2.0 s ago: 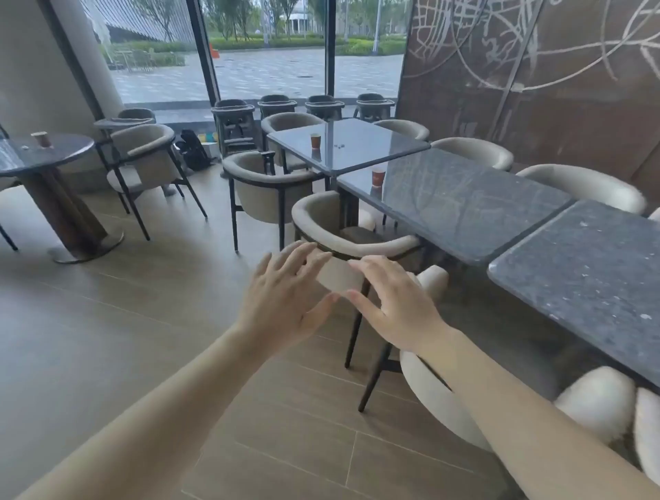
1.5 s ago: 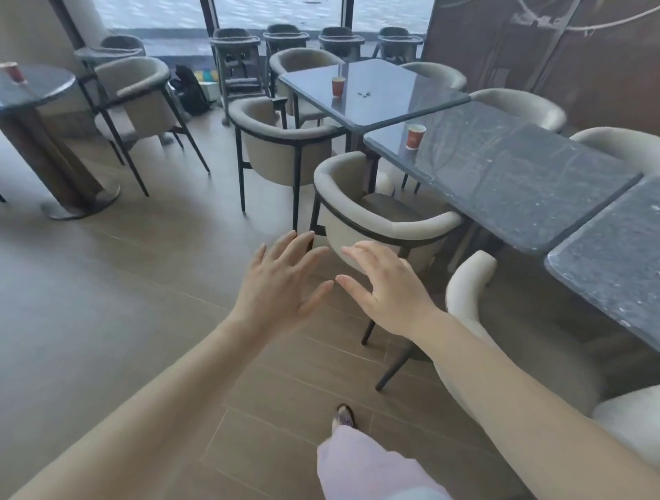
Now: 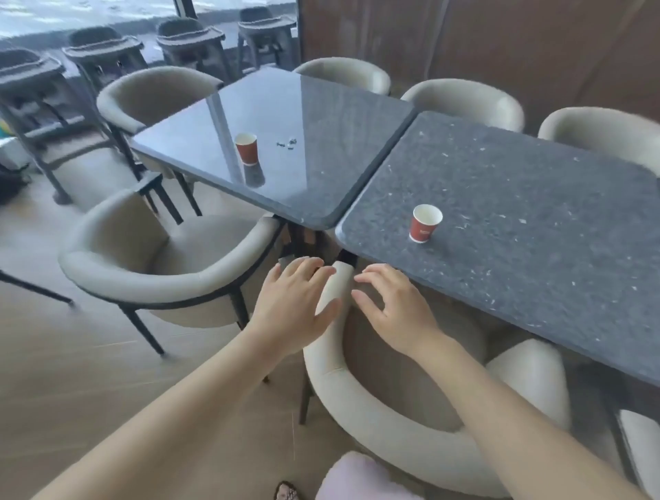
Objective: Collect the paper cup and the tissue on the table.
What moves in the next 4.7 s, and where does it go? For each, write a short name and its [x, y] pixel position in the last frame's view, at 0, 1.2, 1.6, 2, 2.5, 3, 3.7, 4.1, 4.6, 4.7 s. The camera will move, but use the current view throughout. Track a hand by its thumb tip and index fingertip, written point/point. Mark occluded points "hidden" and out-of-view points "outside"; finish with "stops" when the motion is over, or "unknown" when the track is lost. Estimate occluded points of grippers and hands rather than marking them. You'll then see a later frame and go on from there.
red paper cup: [424, 223] [415, 219] [319, 187] [253, 150] [235, 111] [243, 125] [250, 134] [258, 133] stops
left hand: [337, 297]/[332, 269] [358, 208]/[361, 197] [287, 178]/[298, 166] [239, 147]/[247, 145] [216, 125]/[228, 115] [233, 133]/[241, 126] [246, 137]/[248, 137] [255, 138]/[254, 132] [266, 135]/[266, 117] [265, 135]/[265, 118]
right hand: [357, 291]/[357, 281] [414, 228]/[402, 223] [322, 193]/[313, 188] [253, 150]/[250, 146] [237, 118]/[234, 114] [250, 131]/[248, 129] [256, 134]/[254, 134] [275, 137]/[272, 131] [281, 147]/[278, 145] [281, 147]/[279, 148]

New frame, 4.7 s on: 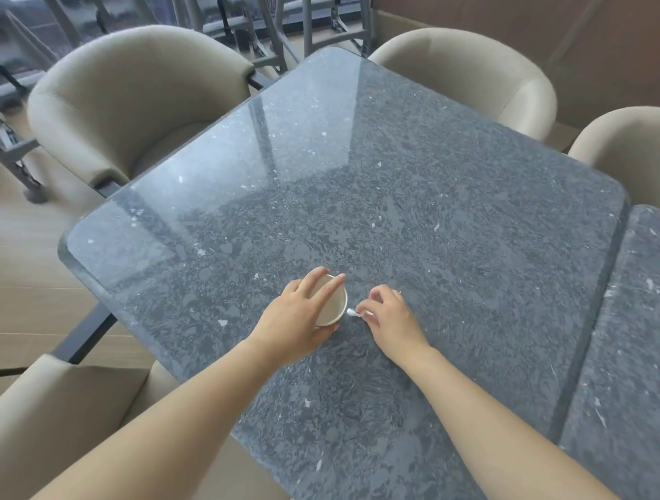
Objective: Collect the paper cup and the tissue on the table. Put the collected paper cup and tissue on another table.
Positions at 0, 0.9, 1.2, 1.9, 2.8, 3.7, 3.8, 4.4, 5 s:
red paper cup: [331, 301] [312, 319] [334, 307] [359, 281] [358, 284] [350, 292] [356, 287] outside hidden
red paper cup: hidden [312, 345] hidden hidden hidden [341, 311] [345, 307] outside hidden
left hand: [339, 320]/[343, 271] [309, 346]/[299, 282] [337, 325]/[330, 272] [364, 301]/[348, 249] [359, 306]/[351, 291] [326, 327]/[328, 291] [315, 334]/[322, 306] outside unknown
right hand: [363, 311]/[359, 310] [333, 321]/[323, 305] [376, 316]/[370, 303] [402, 294]/[396, 290] [399, 278]/[400, 282] [349, 315]/[349, 304] [355, 308]/[357, 303] outside unknown

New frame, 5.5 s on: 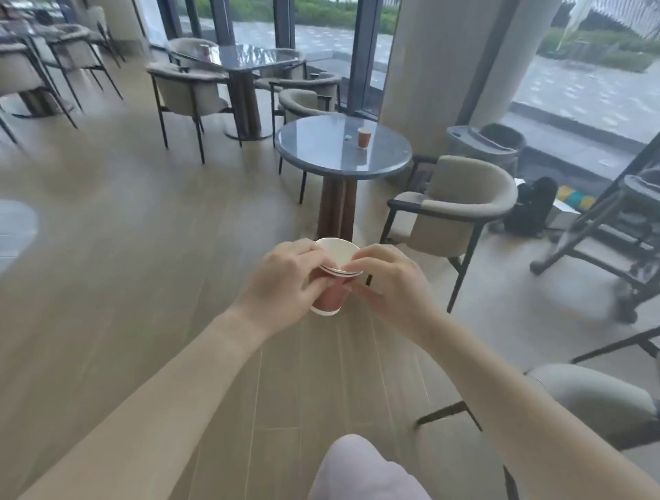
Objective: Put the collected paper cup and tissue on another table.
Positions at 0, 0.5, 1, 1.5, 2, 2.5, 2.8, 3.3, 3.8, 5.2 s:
red paper cup: [336, 260] [278, 177] [294, 140] [309, 114] [334, 112] [342, 118] [339, 118] [339, 118] [339, 119] [346, 128]
red paper cup: [330, 294] [274, 196] [291, 153] [305, 122] [331, 118] [341, 123] [338, 122] hidden hidden hidden
left hand: [332, 279]/[331, 267] [274, 185]/[274, 181] [287, 146]/[291, 144] [303, 119]/[304, 117] [329, 112]/[331, 108] [342, 121]/[343, 113] [339, 120]/[337, 112] [340, 121]/[336, 112] [340, 122]/[335, 114] [346, 132]/[346, 121]
right hand: [348, 284]/[344, 270] [293, 189]/[291, 183] [302, 151]/[301, 147] [312, 124]/[310, 120] [336, 120]/[336, 119] [346, 122]/[345, 122] [346, 121]/[343, 119] [349, 124]/[349, 121] [351, 136]/[349, 137] [362, 135]/[364, 127]

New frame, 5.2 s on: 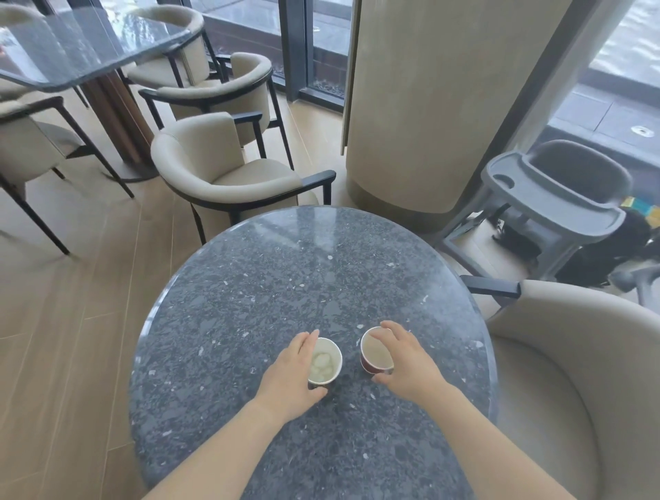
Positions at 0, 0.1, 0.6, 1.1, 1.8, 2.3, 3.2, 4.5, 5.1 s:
red paper cup: [323, 361] [327, 367] [282, 352] [115, 350] outside outside outside [27, 28] [10, 29]
red paper cup: hidden hidden [285, 381] [108, 386] outside outside outside [24, 24] [7, 25]
red paper cup: [376, 350] [375, 353] [322, 350] [173, 334] outside outside [23, 102] [47, 24] [31, 32]
crumpled white tissue: [322, 362] [325, 367] [280, 362] hidden hidden hidden hidden hidden hidden
left hand: [328, 384]/[317, 327] [331, 388]/[326, 333] [292, 374]/[277, 328] [118, 378]/[102, 372] outside outside outside [23, 23]/[20, 19] [6, 21]/[5, 20]
right hand: [374, 375]/[370, 332] [379, 368]/[369, 337] [313, 368]/[317, 356] [153, 363]/[169, 357] outside outside [12, 99]/[2, 93] [41, 16]/[39, 14] [22, 20]/[23, 22]

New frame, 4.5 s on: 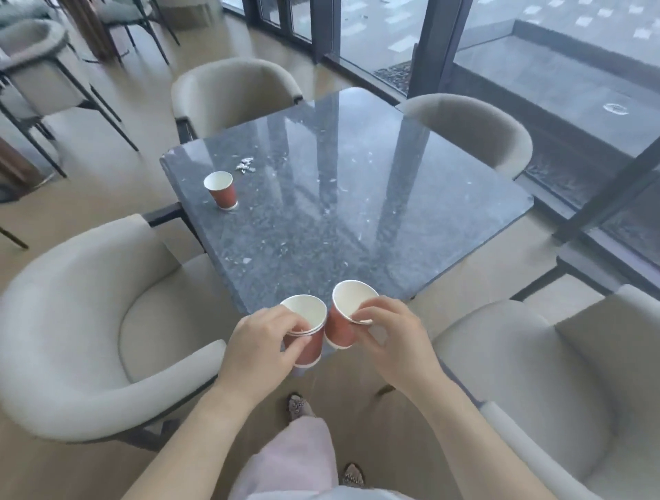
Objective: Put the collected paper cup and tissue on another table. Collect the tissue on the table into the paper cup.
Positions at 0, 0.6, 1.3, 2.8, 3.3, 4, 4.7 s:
red paper cup: [304, 318] [261, 219] [253, 189] [246, 183] stops
red paper cup: [307, 346] [263, 240] hidden hidden hidden [253, 203] hidden
red paper cup: [349, 312] [293, 229] [281, 196] stops
red paper cup: [221, 190] [221, 190] [221, 190] [227, 169] [230, 176] [220, 165] [272, 164]
bunch of white tissue scraps: [245, 165] [245, 165] [245, 165] [243, 165] [269, 185] [262, 187] hidden
left hand: [305, 342]/[305, 336] [265, 229]/[264, 227] [259, 208]/[257, 200] [230, 162]/[227, 171] [232, 169]/[228, 178] [233, 167]/[215, 150] [284, 171]/[273, 152]
right hand: [354, 328]/[351, 323] [292, 225]/[291, 226] [280, 193]/[278, 195] [240, 174]/[234, 165] [271, 181]/[268, 186] [263, 186]/[255, 183] [305, 181]/[293, 175]

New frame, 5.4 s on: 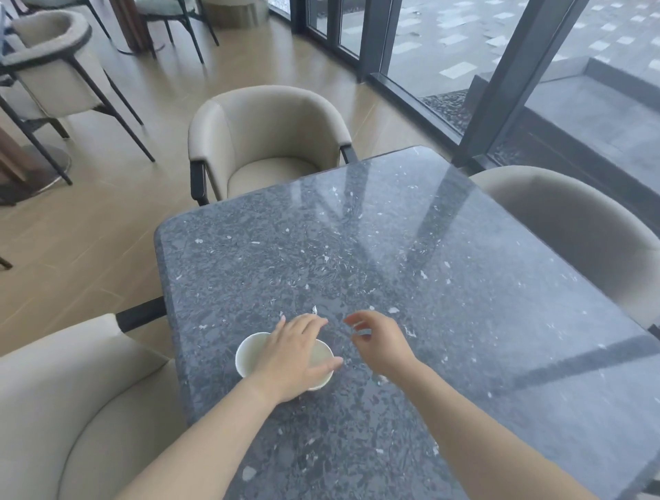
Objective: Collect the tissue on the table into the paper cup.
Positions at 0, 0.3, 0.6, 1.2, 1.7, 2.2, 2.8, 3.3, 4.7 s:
red paper cup: [254, 355] [258, 357] [263, 358] [271, 362] [259, 373] [279, 398] outside hidden hidden
red paper cup: hidden hidden hidden hidden hidden [289, 427] outside hidden hidden
red paper cup: [319, 373] [319, 373] [319, 373] [319, 373] [309, 384] [331, 424] outside hidden hidden
red paper cup: [320, 366] [320, 366] [320, 366] [320, 366] [318, 361] [339, 382] outside hidden hidden
small white tissue scrap: [315, 310] [314, 310] [311, 314] [333, 354] hidden hidden hidden hidden hidden
left hand: [340, 358]/[326, 318] [295, 330]/[288, 327] [291, 328]/[288, 335] [278, 346]/[280, 331] [263, 394]/[274, 379] [289, 410]/[291, 396] outside unknown
right hand: [357, 334]/[345, 321] [316, 315]/[313, 304] [322, 312]/[310, 314] [318, 358]/[309, 352] [318, 387]/[311, 379] [349, 420]/[337, 410] outside unknown

